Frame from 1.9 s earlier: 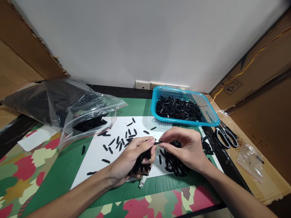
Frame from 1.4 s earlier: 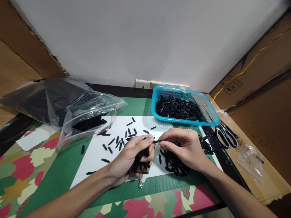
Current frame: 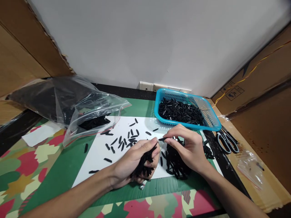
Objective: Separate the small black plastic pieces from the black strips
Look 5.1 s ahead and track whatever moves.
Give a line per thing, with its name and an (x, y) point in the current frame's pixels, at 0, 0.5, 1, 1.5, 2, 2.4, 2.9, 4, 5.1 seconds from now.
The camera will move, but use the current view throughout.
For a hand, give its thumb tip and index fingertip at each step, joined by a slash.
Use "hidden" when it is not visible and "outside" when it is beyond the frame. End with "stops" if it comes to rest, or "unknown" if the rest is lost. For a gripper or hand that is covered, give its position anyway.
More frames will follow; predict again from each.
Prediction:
small black strip: hidden hidden hidden hidden (157, 149) (162, 143) (161, 145) hidden hidden
left hand: (156, 137)/(152, 156) (160, 138)/(152, 154) (160, 138)/(152, 153) (157, 136)/(152, 157) (158, 138)/(154, 162) (157, 136)/(152, 160) (161, 140)/(152, 161) (159, 140)/(156, 161) (159, 142)/(152, 159)
right hand: (166, 140)/(165, 141) (165, 145)/(162, 146) (165, 145)/(161, 142) (184, 126)/(183, 128) (160, 152)/(157, 151) (166, 143)/(167, 144) (165, 144)/(165, 147) (158, 153)/(157, 156) (164, 142)/(165, 146)

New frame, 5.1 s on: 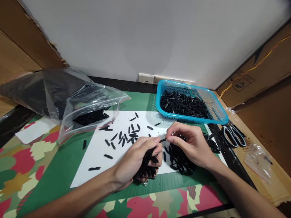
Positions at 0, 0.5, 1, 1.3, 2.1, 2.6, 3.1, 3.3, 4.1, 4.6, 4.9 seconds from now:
bunch of black strips: (147, 165) (148, 165) (146, 165) (146, 165) (146, 164) (145, 165) (147, 165) (147, 165) (152, 169) (147, 166) (146, 164)
left hand: (161, 137)/(154, 155) (161, 135)/(152, 156) (158, 133)/(152, 154) (158, 133)/(151, 154) (159, 134)/(152, 154) (160, 135)/(151, 154) (160, 134)/(152, 152) (161, 134)/(153, 152) (163, 139)/(159, 161) (160, 134)/(153, 154) (158, 131)/(152, 153)
right hand: (167, 137)/(167, 141) (165, 137)/(166, 142) (164, 139)/(161, 138) (164, 141)/(162, 141) (164, 144)/(164, 142) (164, 145)/(164, 143) (163, 141)/(164, 141) (163, 140)/(162, 141) (166, 141)/(164, 146) (166, 144)/(164, 144) (189, 116)/(186, 108)

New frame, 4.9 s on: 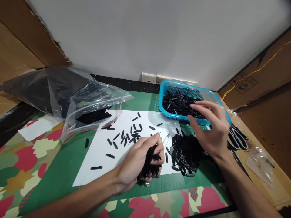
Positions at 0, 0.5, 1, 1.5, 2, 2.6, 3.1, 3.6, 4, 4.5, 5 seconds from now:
small black strip: hidden (162, 151) (164, 143) (164, 141) (164, 143) (164, 140) (165, 142) (166, 142) hidden hidden hidden
small black strip: hidden hidden hidden hidden hidden hidden hidden hidden hidden (163, 146) (165, 140)
left hand: (161, 132)/(155, 153) (161, 131)/(155, 150) (163, 135)/(156, 152) (163, 135)/(156, 152) (163, 136)/(156, 152) (162, 136)/(155, 153) (162, 136)/(155, 154) (162, 136)/(155, 154) (159, 132)/(156, 156) (165, 135)/(160, 160) (162, 136)/(158, 158)
right hand: (193, 117)/(190, 109) (170, 153)/(167, 153) (171, 145)/(168, 145) (172, 142)/(168, 143) (168, 146)/(167, 144) (169, 147)/(166, 139) (169, 146)/(167, 145) (171, 145)/(170, 144) (188, 118)/(188, 113) (169, 146)/(167, 148) (170, 141)/(168, 142)

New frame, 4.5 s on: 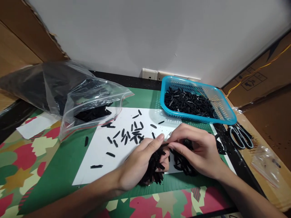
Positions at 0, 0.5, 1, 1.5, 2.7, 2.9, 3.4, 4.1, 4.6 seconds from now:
bunch of black strips: (154, 167) (152, 166) (152, 166) (152, 167) (150, 168) (150, 170) (147, 172) (148, 176) (149, 171)
small black strip: (165, 145) (166, 138) (166, 139) (168, 138) (163, 140) (164, 142) (163, 144) (166, 149) hidden
left hand: (167, 134)/(162, 159) (163, 134)/(159, 157) (164, 135)/(158, 159) (165, 137)/(159, 158) (165, 141)/(157, 160) (167, 143)/(156, 163) (164, 145)/(151, 165) (167, 151)/(151, 171) (164, 137)/(154, 165)
right hand: (171, 145)/(169, 147) (171, 139)/(170, 141) (172, 139)/(169, 140) (173, 143)/(169, 137) (174, 155)/(166, 151) (173, 152)/(168, 154) (174, 150)/(172, 151) (170, 155)/(164, 148) (176, 140)/(177, 141)

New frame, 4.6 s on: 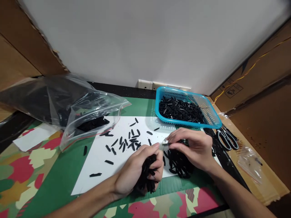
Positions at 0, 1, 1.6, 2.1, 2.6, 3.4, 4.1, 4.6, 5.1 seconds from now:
bunch of black strips: (147, 174) (150, 175) (145, 169) (143, 164) (151, 177) (145, 173) (142, 175) (140, 178) (143, 177)
craft knife with long white handle: hidden hidden hidden (164, 147) (211, 112) (196, 131) (199, 140) (200, 153) (196, 168)
small black strip: hidden hidden hidden hidden (163, 146) (164, 149) (163, 154) (158, 155) (157, 154)
left hand: (160, 142)/(152, 168) (157, 136)/(156, 169) (157, 141)/(150, 162) (154, 137)/(145, 158) (160, 144)/(155, 165) (161, 145)/(148, 169) (160, 150)/(145, 170) (161, 155)/(140, 176) (160, 155)/(147, 179)
right hand: (171, 145)/(172, 145) (160, 156)/(158, 156) (163, 154)/(159, 152) (176, 135)/(175, 143) (196, 119)/(198, 119) (177, 141)/(179, 140) (173, 151)/(178, 149) (169, 160)/(180, 160) unknown

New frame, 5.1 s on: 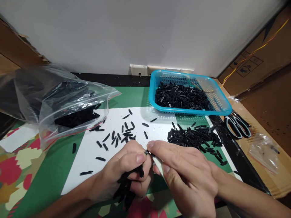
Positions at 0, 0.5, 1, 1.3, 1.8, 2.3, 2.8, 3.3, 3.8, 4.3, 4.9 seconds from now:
bunch of black strips: (126, 185) (132, 189) (132, 183) (133, 183) (133, 184) (130, 186) (136, 184) (131, 204) (122, 202) (113, 204) (110, 212)
craft knife with long white handle: (196, 171) (188, 195) (207, 150) (201, 144) (200, 141) (205, 144) (207, 145) (184, 136) (193, 138) (203, 154) (204, 161)
small black strip: (147, 153) (152, 152) (148, 148) (148, 148) (148, 150) (148, 151) (150, 150) (155, 164) (153, 166) (149, 174) (150, 187)
left hand: (148, 155)/(135, 183) (153, 158)/(138, 183) (154, 152)/(137, 175) (153, 151)/(138, 174) (153, 154)/(139, 177) (154, 155)/(138, 178) (157, 156)/(143, 181) (160, 175)/(143, 197) (155, 176)/(131, 196) (145, 181)/(123, 202) (147, 192)/(123, 214)

